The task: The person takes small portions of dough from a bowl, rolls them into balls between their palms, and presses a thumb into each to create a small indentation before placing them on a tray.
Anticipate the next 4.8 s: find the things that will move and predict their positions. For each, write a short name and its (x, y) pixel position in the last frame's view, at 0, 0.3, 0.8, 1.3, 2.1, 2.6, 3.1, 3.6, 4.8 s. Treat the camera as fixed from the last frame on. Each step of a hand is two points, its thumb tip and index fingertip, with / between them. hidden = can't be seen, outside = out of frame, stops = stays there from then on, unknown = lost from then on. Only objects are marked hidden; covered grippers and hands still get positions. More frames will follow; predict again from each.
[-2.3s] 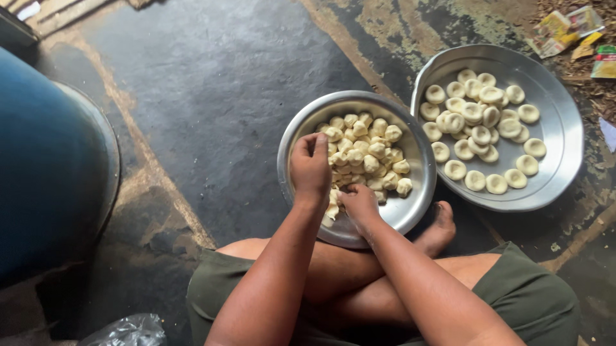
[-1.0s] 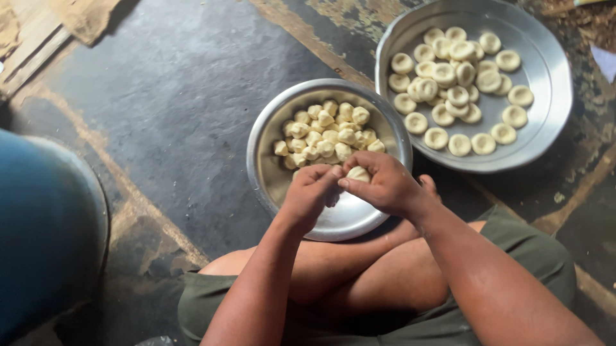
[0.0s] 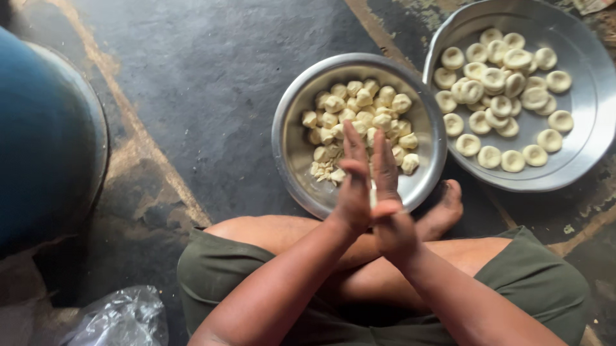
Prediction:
pale dough piece: (372, 196) (379, 194) (381, 207) (383, 208) (388, 206) (469, 237) (435, 242) (407, 247) (367, 183)
left hand: (385, 190)/(362, 127) (382, 180)/(354, 126) (372, 172)/(350, 122) (382, 171)/(348, 124) (365, 191)/(347, 128) (479, 303)/(436, 129) outside/(558, 275) (370, 279)/(422, 232) (353, 133)/(402, 143)
right hand: (396, 193)/(385, 123) (415, 175)/(398, 118) (430, 188)/(395, 130) (382, 181)/(389, 150) (456, 181)/(391, 130) outside/(475, 204) unknown

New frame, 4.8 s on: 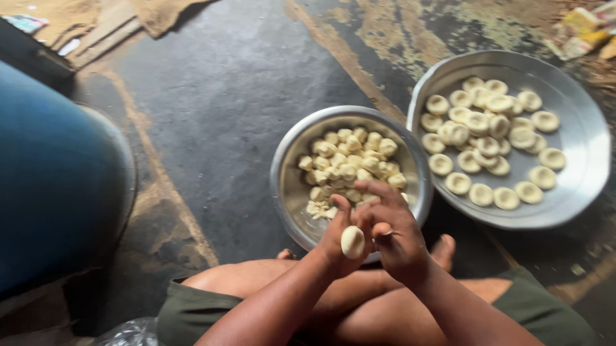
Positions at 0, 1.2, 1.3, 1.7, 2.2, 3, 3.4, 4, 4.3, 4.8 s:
pale dough piece: (352, 241) (452, 147) (478, 153) stops
pale dough piece: hidden hidden hidden hidden (346, 204) (384, 218) (354, 244) (371, 248) (364, 250) (373, 254)
left hand: (332, 195)/(384, 202) (316, 181)/(306, 178) (322, 189)/(311, 178) (326, 197)/(315, 192) (336, 200)/(336, 196) (346, 216)/(348, 221) (332, 200)/(354, 186) (352, 236)/(353, 186) (359, 245)/(339, 181) (352, 233)/(347, 183)
right hand: (361, 237)/(349, 217) (433, 179)/(430, 177) (429, 179)/(426, 175) (408, 185)/(404, 179) (349, 224)/(353, 191) (373, 216)/(373, 218) (349, 235)/(346, 201) (365, 238)/(364, 189) (371, 244)/(367, 184) (378, 240)/(378, 183)

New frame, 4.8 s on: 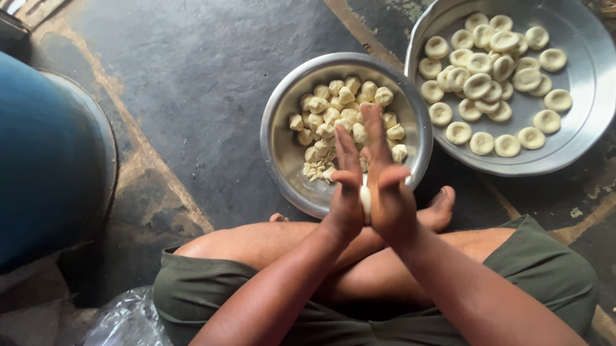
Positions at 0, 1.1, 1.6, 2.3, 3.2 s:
pale dough piece: (365, 200) (368, 203) (365, 183) (324, 183) (347, 218)
left hand: (342, 180)/(336, 131) (343, 168)/(336, 123) (333, 160)/(377, 164) (281, 151)/(318, 142) (364, 178)/(362, 170)
right hand: (369, 183)/(368, 125) (370, 184)/(359, 133) (407, 158)/(394, 114) (327, 217)/(321, 185) (353, 191)/(344, 155)

